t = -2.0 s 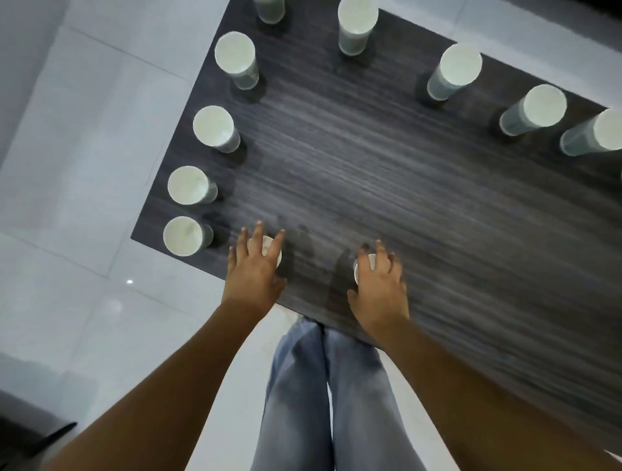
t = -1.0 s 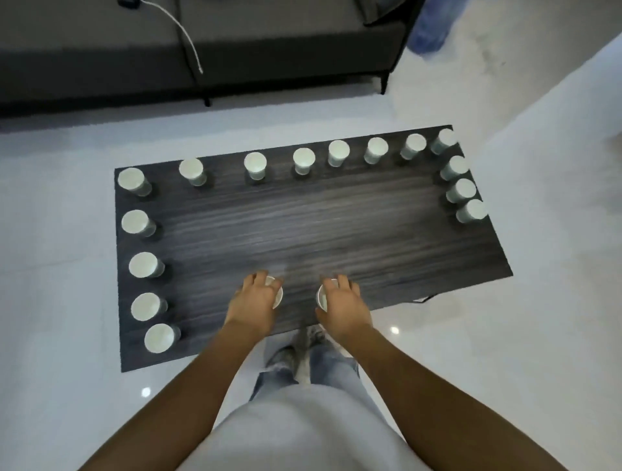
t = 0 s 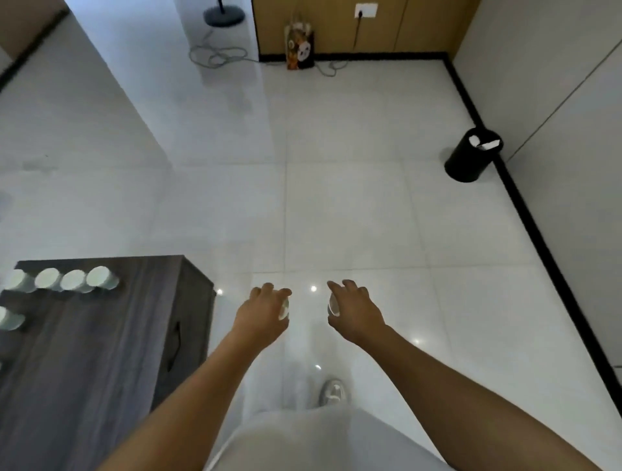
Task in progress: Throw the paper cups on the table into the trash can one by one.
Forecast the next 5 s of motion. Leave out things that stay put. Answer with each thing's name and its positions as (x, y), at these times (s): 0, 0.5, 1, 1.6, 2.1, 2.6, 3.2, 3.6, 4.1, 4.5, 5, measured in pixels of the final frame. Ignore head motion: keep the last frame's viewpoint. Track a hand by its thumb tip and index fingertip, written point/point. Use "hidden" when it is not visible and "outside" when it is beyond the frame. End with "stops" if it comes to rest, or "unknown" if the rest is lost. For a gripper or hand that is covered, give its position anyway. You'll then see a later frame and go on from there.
white paper cup: (280, 307) (405, 215) (456, 128) (527, 77) (533, 55) (527, 66) (484, 117) (475, 129) (488, 128) (484, 142) (480, 138)
white paper cup: (335, 304) (445, 233) (489, 152) (554, 92) (558, 65) (549, 70) (491, 126) (479, 138) hidden hidden hidden
left hand: (286, 309)/(289, 286) (408, 219)/(414, 205) (459, 130)/(465, 123) (531, 81)/(533, 74) (536, 57)/(535, 51) (533, 66)/(522, 61) (490, 119)/(481, 112) (480, 130)/(473, 123) (491, 135)/(489, 126) (480, 146)/(483, 137) (505, 113)/(496, 109)
right hand: (330, 313)/(330, 279) (439, 236)/(448, 214) (482, 153)/(492, 141) (550, 92)/(556, 84) (555, 64)/(558, 59) (547, 70)/(544, 66) (489, 127)/(488, 122) (478, 142)/(480, 133) (501, 133)/(501, 126) (501, 135)/(501, 129) (515, 112)/(511, 106)

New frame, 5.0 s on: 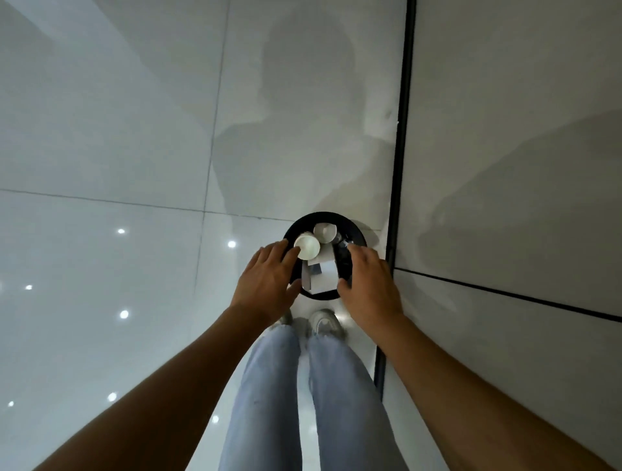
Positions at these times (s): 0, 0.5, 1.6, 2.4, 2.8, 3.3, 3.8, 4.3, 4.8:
left hand: (304, 278)/(298, 242) outside unknown
right hand: (340, 273)/(350, 239) outside/(102, 390) unknown

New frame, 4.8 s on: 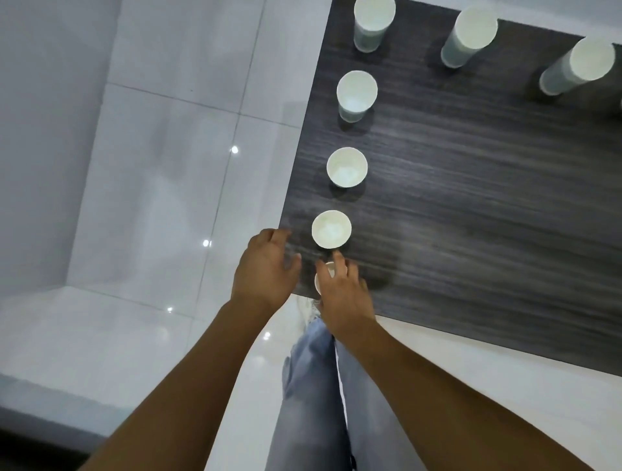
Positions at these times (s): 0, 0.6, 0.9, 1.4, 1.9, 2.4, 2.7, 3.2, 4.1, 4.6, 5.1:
white paper cup: (328, 279) (394, 295) (421, 308) outside outside outside outside outside outside outside outside
white paper cup: (331, 229) (331, 226) (363, 252) (510, 406) outside outside outside outside outside outside outside
left hand: (297, 251)/(289, 225) (338, 253)/(358, 210) (357, 270)/(378, 245) (489, 433)/(533, 418) outside outside outside outside outside outside outside
right hand: (320, 294)/(319, 260) (376, 304)/(391, 268) (399, 315)/(423, 280) outside/(590, 467) outside outside outside outside outside outside outside

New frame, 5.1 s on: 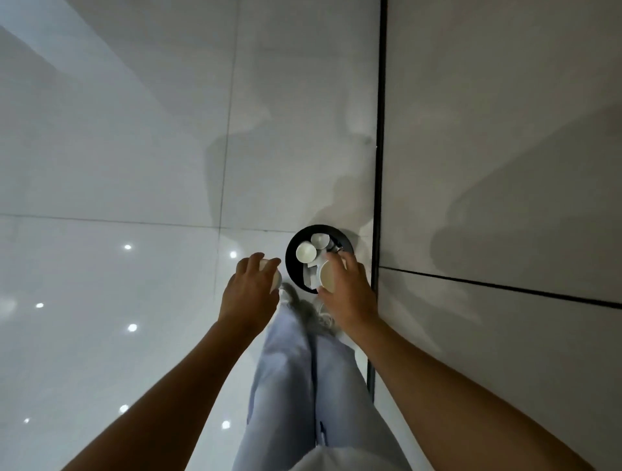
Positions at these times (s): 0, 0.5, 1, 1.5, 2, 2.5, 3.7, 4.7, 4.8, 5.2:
white paper cup: (328, 275) (306, 255) (307, 252) (307, 249) hidden hidden hidden hidden hidden hidden
white paper cup: (271, 277) (272, 251) (278, 252) (293, 251) (313, 254) (307, 248) hidden hidden hidden hidden
left hand: (276, 287)/(276, 254) (276, 264)/(272, 241) (282, 263)/(277, 242) (300, 260)/(295, 240) (309, 266)/(317, 243) (309, 261)/(304, 240) outside outside outside outside
right hand: (320, 283)/(328, 250) (298, 260)/(305, 240) (300, 258)/(309, 238) (306, 262)/(318, 242) (335, 254)/(340, 233) (324, 261)/(327, 238) outside outside outside outside

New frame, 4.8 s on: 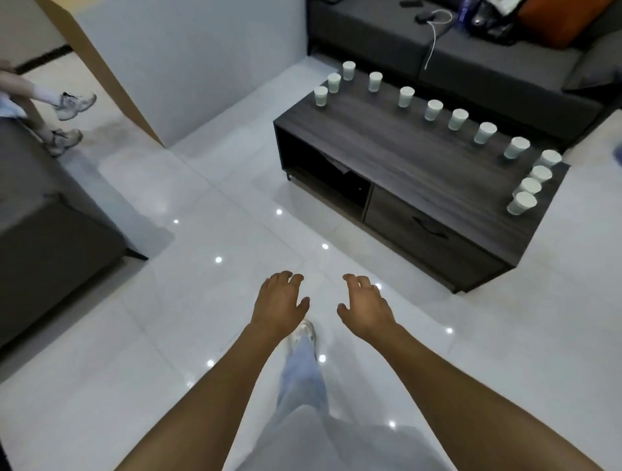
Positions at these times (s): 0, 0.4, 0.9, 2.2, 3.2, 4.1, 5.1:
white paper cup: (321, 96) (321, 96) (321, 96) (321, 96) (321, 96) (304, 92) (198, 162)
white paper cup: (334, 83) (334, 83) (334, 83) (334, 83) (334, 83) (322, 74) (230, 135)
left hand: (307, 293)/(299, 272) (276, 172)/(271, 160) (278, 84)/(274, 78) (278, 25)/(283, 26) (331, 58)/(340, 62) (317, 70)/(326, 79) (225, 130)/(232, 145)
right hand: (342, 301)/(347, 274) (308, 180)/(313, 163) (300, 92)/(306, 83) (291, 45)/(305, 49) (320, 82)/(333, 90) (304, 77)/(312, 88) (194, 142)/(198, 158)

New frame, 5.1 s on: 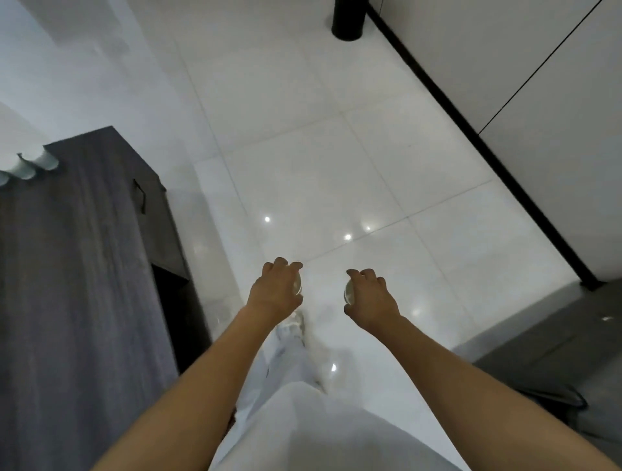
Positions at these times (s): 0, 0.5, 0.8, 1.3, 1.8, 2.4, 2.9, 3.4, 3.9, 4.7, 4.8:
white paper cup: (352, 292) (367, 137) (394, 76) outside outside outside outside outside outside stops
white paper cup: (294, 283) (320, 134) (353, 70) outside outside outside outside outside outside outside outside
left hand: (298, 291)/(299, 260) (324, 140)/(324, 121) (355, 76)/(357, 60) outside outside outside outside outside outside outside outside
right hand: (351, 305)/(350, 273) (365, 148)/(367, 125) (391, 86)/(393, 70) (414, 2)/outside outside outside outside outside outside outside outside

